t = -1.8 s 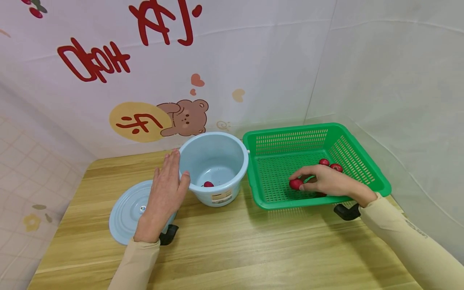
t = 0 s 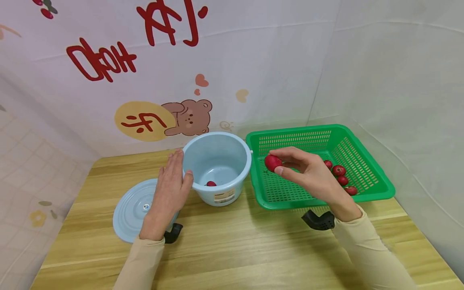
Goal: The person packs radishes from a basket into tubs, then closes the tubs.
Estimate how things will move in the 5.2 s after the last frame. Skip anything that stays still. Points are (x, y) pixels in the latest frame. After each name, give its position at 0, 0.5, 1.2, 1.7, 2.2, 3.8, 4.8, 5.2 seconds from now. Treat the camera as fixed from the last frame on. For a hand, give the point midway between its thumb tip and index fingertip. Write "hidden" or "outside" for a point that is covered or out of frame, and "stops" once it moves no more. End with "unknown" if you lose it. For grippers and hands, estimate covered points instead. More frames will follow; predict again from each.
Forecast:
red radish: (273, 163) (256, 159) (237, 154) (226, 158) (225, 162) hidden hidden hidden
right hand: (276, 163) (258, 160) (238, 154) (225, 160) (222, 164) (309, 171) (325, 175) (323, 182)

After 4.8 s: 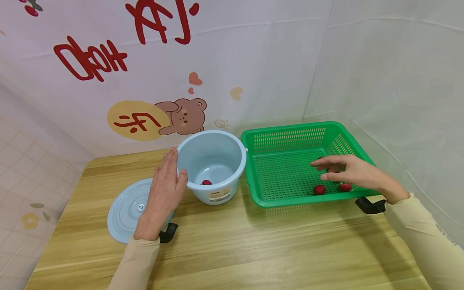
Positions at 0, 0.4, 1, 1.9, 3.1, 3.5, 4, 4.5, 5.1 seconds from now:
red radish: (319, 190) (319, 190) (319, 190) (318, 188) (320, 174) (318, 170) (308, 168) (294, 167) (276, 164)
right hand: (320, 172) (318, 180) (316, 186) (317, 189) (322, 174) (321, 170) (311, 169) (298, 169) (279, 166)

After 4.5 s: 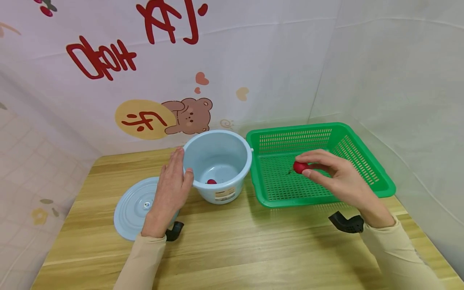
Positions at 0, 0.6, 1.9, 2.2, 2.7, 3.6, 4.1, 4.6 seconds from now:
red radish: (300, 167) (283, 163) (236, 157) (229, 160) (228, 163) (218, 166) stops
right hand: (304, 169) (285, 166) (235, 159) (227, 162) (224, 166) (278, 160) (309, 145) (320, 141)

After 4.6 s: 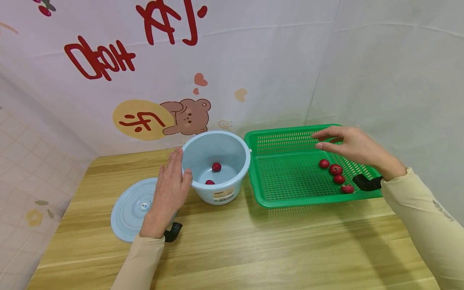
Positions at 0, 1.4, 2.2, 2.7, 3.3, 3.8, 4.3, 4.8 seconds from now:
red radish: (324, 164) (324, 164) (323, 163) (321, 160) (316, 154) (312, 149) (311, 146) (303, 146)
right hand: (317, 142) (320, 159) (322, 166) (321, 162) (316, 154) (313, 149) (312, 146) (304, 146)

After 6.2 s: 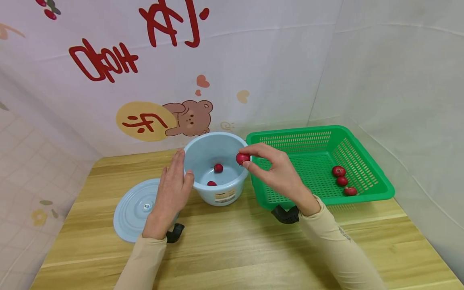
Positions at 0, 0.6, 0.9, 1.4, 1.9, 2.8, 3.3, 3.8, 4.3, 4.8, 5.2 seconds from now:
red radish: (242, 159) (232, 163) (230, 166) (241, 173) stops
red radish: (339, 172) (339, 172) (339, 172) (339, 172) (339, 172) (339, 172) (339, 172) (339, 172) (336, 172) (328, 185) (328, 185)
right hand: (243, 160) (229, 167) (226, 169) (231, 171) (270, 170) (326, 164) (330, 167) (331, 167) (329, 166) (331, 166) (328, 174)

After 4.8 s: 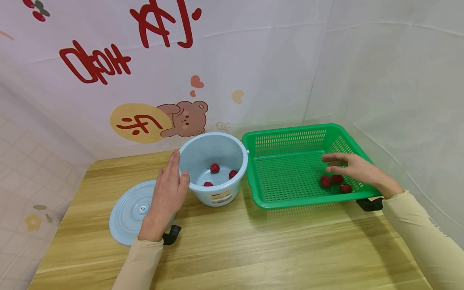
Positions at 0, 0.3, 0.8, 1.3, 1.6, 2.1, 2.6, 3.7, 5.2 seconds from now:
red radish: (326, 182) (326, 182) (326, 182) (320, 183) (320, 182) (323, 178) (326, 172) (322, 164) (278, 159)
right hand: (326, 165) (323, 172) (321, 177) (320, 184) (320, 185) (323, 180) (327, 174) (327, 165) (281, 160)

